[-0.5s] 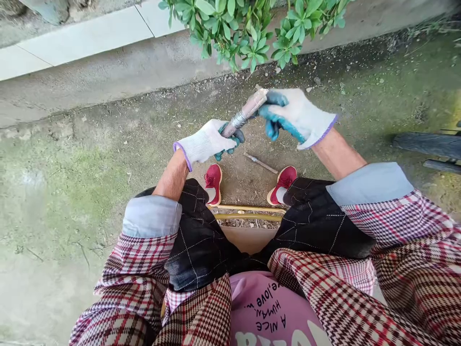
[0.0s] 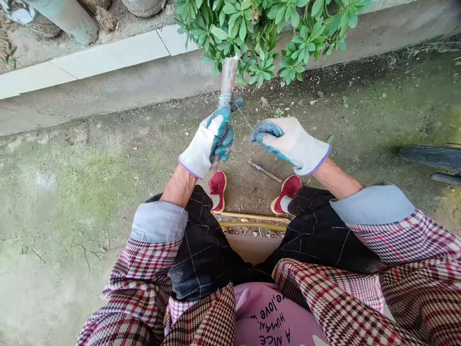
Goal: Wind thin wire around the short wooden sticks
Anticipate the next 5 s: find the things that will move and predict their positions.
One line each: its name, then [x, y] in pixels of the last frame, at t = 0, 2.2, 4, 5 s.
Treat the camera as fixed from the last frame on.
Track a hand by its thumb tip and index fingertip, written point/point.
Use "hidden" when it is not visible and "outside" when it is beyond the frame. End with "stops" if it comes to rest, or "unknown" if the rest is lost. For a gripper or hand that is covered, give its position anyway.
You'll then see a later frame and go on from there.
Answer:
thick wooden stick with wire coil: [223, 113] [206, 128] [220, 143] [220, 139]
thin metal wire: [243, 116] [241, 113] [256, 113] [260, 124]
left hand: [238, 112]/[242, 115] [223, 110]/[217, 116] [239, 119]/[226, 127] [241, 121]/[226, 128]

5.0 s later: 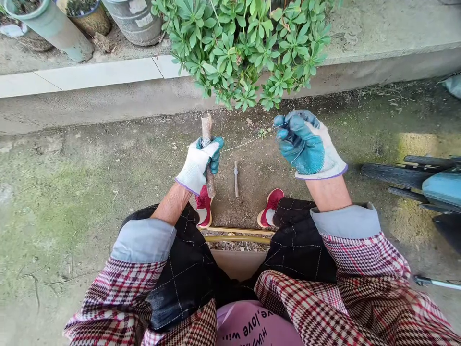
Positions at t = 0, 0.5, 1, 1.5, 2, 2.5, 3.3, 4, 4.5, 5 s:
thick wooden stick with wire coil: [208, 156] [186, 175] [159, 299] [155, 335] [155, 329] [159, 325] [186, 333] [210, 341] stops
thin metal wire: [243, 144] [226, 137] [222, 244] [202, 296] [195, 299] [196, 292] [236, 298] [233, 279] stops
left hand: [228, 141]/[214, 146] [199, 150]/[190, 160] [176, 270]/[173, 274] [172, 313]/[170, 302] [175, 303]/[177, 301] [175, 307]/[175, 286] [238, 309]/[246, 282] [240, 291]/[236, 286] [231, 290]/[228, 287] [230, 289]/[226, 291]
right hand: [283, 119]/[286, 122] [270, 136]/[274, 135] [247, 237]/[236, 200] [213, 307]/[219, 264] [200, 316]/[205, 280] [206, 305]/[216, 284] [250, 273]/[248, 277] [237, 281]/[235, 280] [240, 276]/[231, 272] [239, 281]/[230, 276]

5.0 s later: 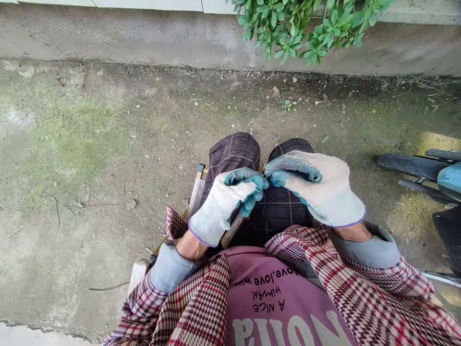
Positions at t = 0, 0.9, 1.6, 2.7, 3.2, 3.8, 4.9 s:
left hand: [265, 180]/[257, 188] [259, 181]/[257, 183] [260, 188]/[262, 183] [259, 187]/[262, 186] [257, 183]/[259, 183] [256, 185]/[258, 187] [258, 190]/[252, 194]
right hand: [274, 176]/[265, 173] [273, 178]/[262, 175] [264, 179]/[269, 183] [266, 182]/[267, 185] [276, 184]/[267, 180] [269, 183]/[267, 184] [272, 189]/[262, 188]

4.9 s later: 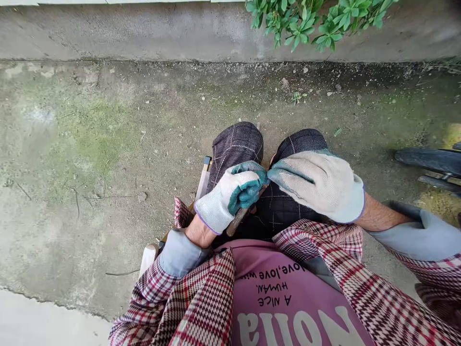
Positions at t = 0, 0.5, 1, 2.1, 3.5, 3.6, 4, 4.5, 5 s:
left hand: [265, 179]/[259, 184] [262, 183]/[249, 187] [266, 185]/[265, 189] [265, 184]/[264, 186] [261, 186]/[253, 191] [263, 187]/[257, 190] [263, 187]/[265, 184] [263, 186]/[264, 178] [266, 188]/[267, 189]
right hand: [279, 178]/[269, 178] [276, 180]/[263, 179] [269, 177]/[278, 185] [274, 185]/[275, 186] [273, 182]/[263, 177] [272, 182]/[264, 177] [273, 180]/[268, 180] [273, 182]/[272, 178] [279, 181]/[268, 179]

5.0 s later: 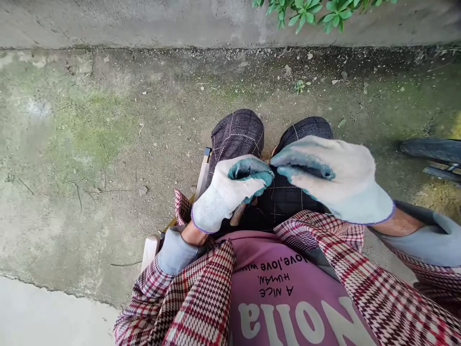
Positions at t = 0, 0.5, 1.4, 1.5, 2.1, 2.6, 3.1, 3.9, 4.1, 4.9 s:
left hand: [267, 177]/[268, 178] [265, 181]/[266, 182] [263, 181]/[267, 178] [264, 183]/[269, 180] [263, 180]/[264, 181] [264, 180]/[265, 183] [263, 182]/[267, 179] [259, 183]/[263, 183] [259, 180]/[260, 182] unknown
right hand: [281, 169]/[270, 168] [276, 174]/[276, 177] [270, 174]/[275, 176] [269, 169]/[277, 177] [276, 173]/[271, 170] [273, 175]/[273, 175] [278, 172]/[275, 176] [273, 175]/[270, 173] [268, 176]/[269, 174] [266, 176]/[256, 176]

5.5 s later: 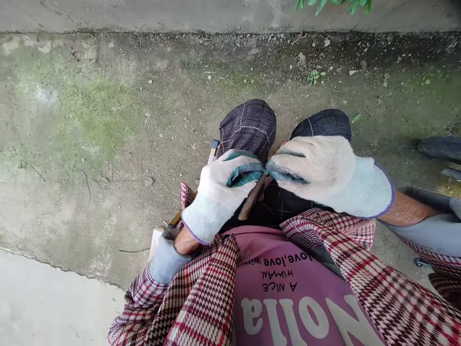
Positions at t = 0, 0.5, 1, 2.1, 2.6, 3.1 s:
left hand: [259, 176]/[263, 172] [255, 176]/[257, 178] [276, 175]/[276, 154] [279, 166]/[265, 174] unknown
right hand: [274, 172]/[267, 169] [264, 179]/[254, 169] [273, 164]/[266, 165] [284, 174]/[276, 170] [287, 175]/[277, 174] [289, 176]/[267, 164]

